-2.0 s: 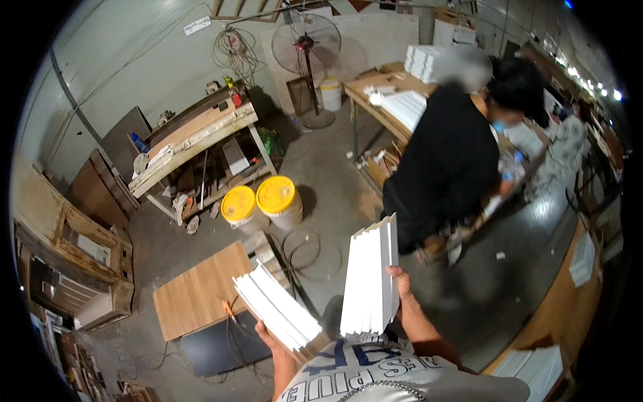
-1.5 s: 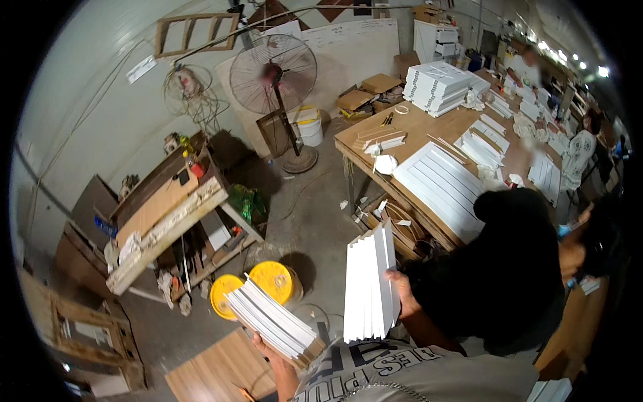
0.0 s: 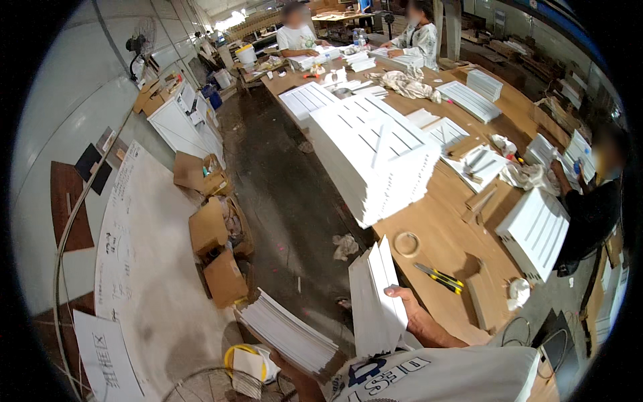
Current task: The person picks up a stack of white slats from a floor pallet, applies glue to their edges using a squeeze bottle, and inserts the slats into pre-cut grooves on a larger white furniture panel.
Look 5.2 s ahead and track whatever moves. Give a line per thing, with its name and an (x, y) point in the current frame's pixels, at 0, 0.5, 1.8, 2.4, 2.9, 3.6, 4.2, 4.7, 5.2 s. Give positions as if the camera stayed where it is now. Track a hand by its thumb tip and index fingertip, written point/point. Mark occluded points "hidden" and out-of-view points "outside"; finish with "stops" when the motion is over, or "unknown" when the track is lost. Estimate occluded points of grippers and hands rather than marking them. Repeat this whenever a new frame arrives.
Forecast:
bundle of white angled slats: (377, 298) (281, 203) (326, 99) (335, 90) (337, 85) (344, 86) (387, 105) (389, 112) (375, 96)
bundle of white slats with brown backs: hidden hidden (256, 99) (284, 98) (290, 97) (288, 104) (286, 105) (291, 94) (336, 81)
right hand: (388, 290)/(374, 292) (281, 188)/(276, 196) (324, 89)/(334, 102) (335, 82)/(344, 94) (336, 80)/(343, 88) (344, 81)/(350, 89) (388, 101)/(392, 107) (390, 109)/(408, 116) (374, 94)/(389, 101)

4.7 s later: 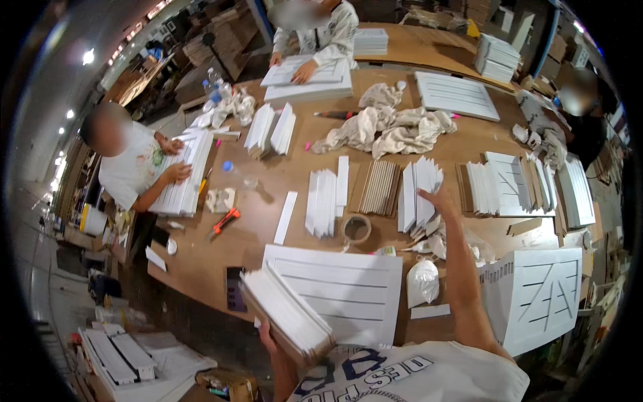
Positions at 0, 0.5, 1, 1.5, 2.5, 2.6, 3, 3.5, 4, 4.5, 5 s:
bundle of white slats with brown backs: (286, 314) (306, 211) (331, 197) (333, 201) (330, 195) (333, 195) (321, 195) (327, 202) stops
left hand: (264, 317)/(275, 307) (292, 208)/(301, 208) (324, 183)/(322, 189) (314, 181)/(303, 183) (353, 208)/(357, 199) (351, 206)/(354, 197) (357, 203)/(358, 192) (269, 265)/(275, 271) (258, 299)/(259, 296) (263, 299)/(263, 304) (267, 302)/(265, 303)
right hand: (423, 193)/(442, 181) (446, 213)/(465, 205) (460, 276)/(469, 269) (449, 275)/(452, 270) (446, 276)/(447, 269) (449, 283)/(450, 275) (456, 292)/(457, 286) (457, 302)/(454, 297) (414, 331)/(417, 325) (382, 331)/(396, 325) (378, 333)/(392, 322)

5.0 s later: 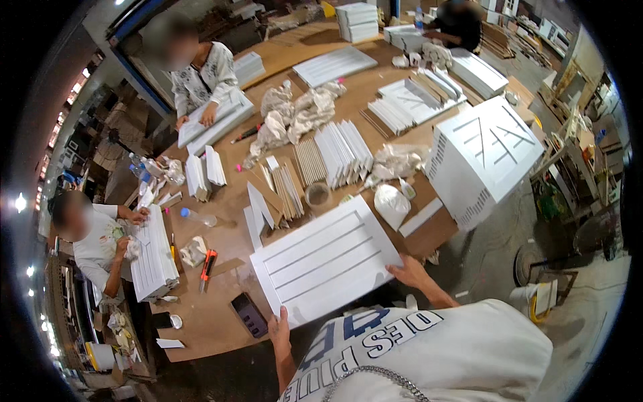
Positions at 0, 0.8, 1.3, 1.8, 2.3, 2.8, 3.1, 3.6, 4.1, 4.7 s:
single white angled slat with brown back: hidden hidden hidden hidden (285, 200) (309, 248) (309, 252) (316, 259) (314, 251) (302, 268)
left hand: (283, 307)/(283, 312) (269, 338)/(277, 341) (294, 360)/(303, 363) (302, 362)/(306, 359) (289, 350)/(294, 348) (248, 289)/(253, 285) (239, 301)/(245, 298) (291, 282)/(279, 278) (328, 268)/(310, 259) (306, 279)/(294, 271)
right hand: (389, 266)/(394, 252) (379, 196)/(383, 196) (337, 164)/(341, 160) (280, 210)/(287, 199) (304, 223)/(303, 226) (317, 285)/(319, 287) (312, 290)/(316, 293) (312, 298)/(314, 301) (329, 299)/(323, 301) (341, 286)/(339, 287)

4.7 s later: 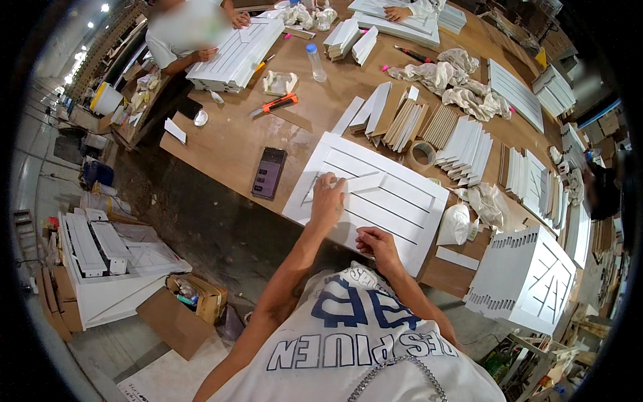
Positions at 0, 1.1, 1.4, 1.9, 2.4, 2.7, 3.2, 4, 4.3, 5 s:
left hand: (342, 196)/(342, 181) (357, 204)/(349, 183) (357, 207)/(344, 186) (352, 192)/(343, 182) (347, 191)/(351, 182) (351, 190)/(338, 173) (329, 200)/(294, 183) (329, 199)/(295, 185) (328, 200)/(295, 185) (326, 201)/(291, 191)
right hand: (362, 233)/(358, 232) (367, 229)/(363, 229) (368, 229)/(364, 228) (370, 229)/(364, 228) (375, 189)/(381, 174) (372, 180)/(387, 154) stops

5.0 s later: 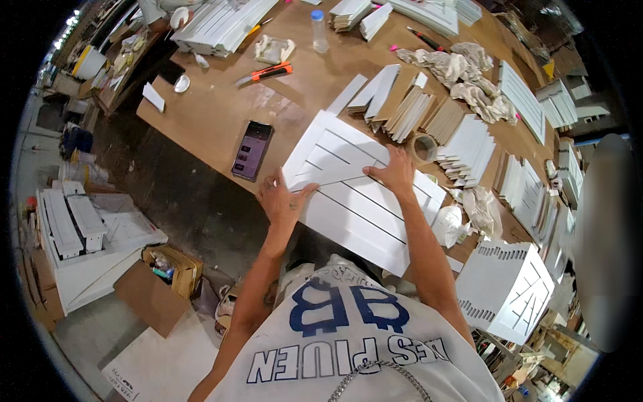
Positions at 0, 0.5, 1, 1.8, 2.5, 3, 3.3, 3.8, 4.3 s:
single white angled slat with brown back: (337, 174) (336, 178) (336, 179) (343, 173) (329, 155) (350, 159) (385, 182) (428, 234) (432, 252)
plastic piping bag of white glue: (449, 225) (449, 225) (449, 225) (449, 225) (437, 228) (500, 273) (533, 257) (534, 267) (532, 283)
left hand: (318, 187)/(280, 171) (312, 192)/(282, 177) (312, 191)/(285, 180) (330, 187)/(332, 173) (324, 153)/(332, 145) (332, 148)/(363, 136) (366, 183)/(404, 163) (394, 257)/(447, 233) (400, 282)/(451, 250)
right hand: (368, 170)/(391, 146) (372, 173)/(395, 151) (372, 174)/(394, 153) (443, 240)/(449, 236) (446, 224)/(451, 225) (516, 288)/(521, 237) (553, 306)/(551, 220) (536, 283)/(552, 255) (536, 323)/(558, 281)

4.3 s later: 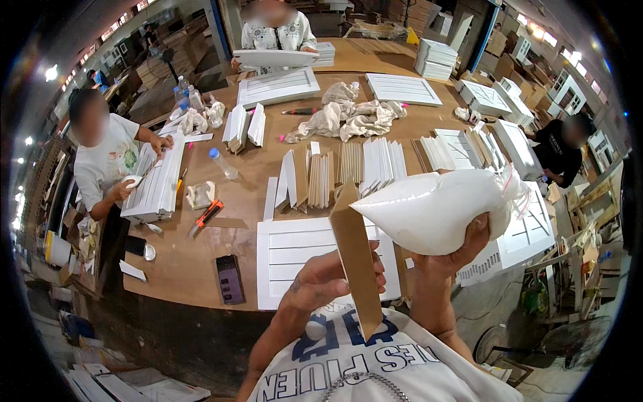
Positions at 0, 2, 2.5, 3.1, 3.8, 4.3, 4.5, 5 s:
single white angled slat with brown back: (355, 257) (313, 266) (307, 260) (279, 258) (258, 255) (253, 248) (252, 244) (231, 260)
plastic piping bag of white glue: (440, 211) (424, 276) (424, 281) (408, 306) (427, 292) (418, 295) (413, 289) (471, 254)
left hand: (344, 289)/(374, 246) (308, 304)/(331, 249) (303, 289)/(318, 230) (253, 289)/(284, 219) (233, 277)/(251, 208) (223, 267)/(242, 201) (221, 264)/(240, 198) (212, 260)/(219, 240)
right hand: (469, 228)/(465, 187) (458, 306)/(445, 239) (456, 303)/(435, 246) (439, 327)/(426, 278) (467, 306)/(451, 264) (464, 329)/(455, 258) (462, 315)/(445, 233) (493, 236)/(467, 212)

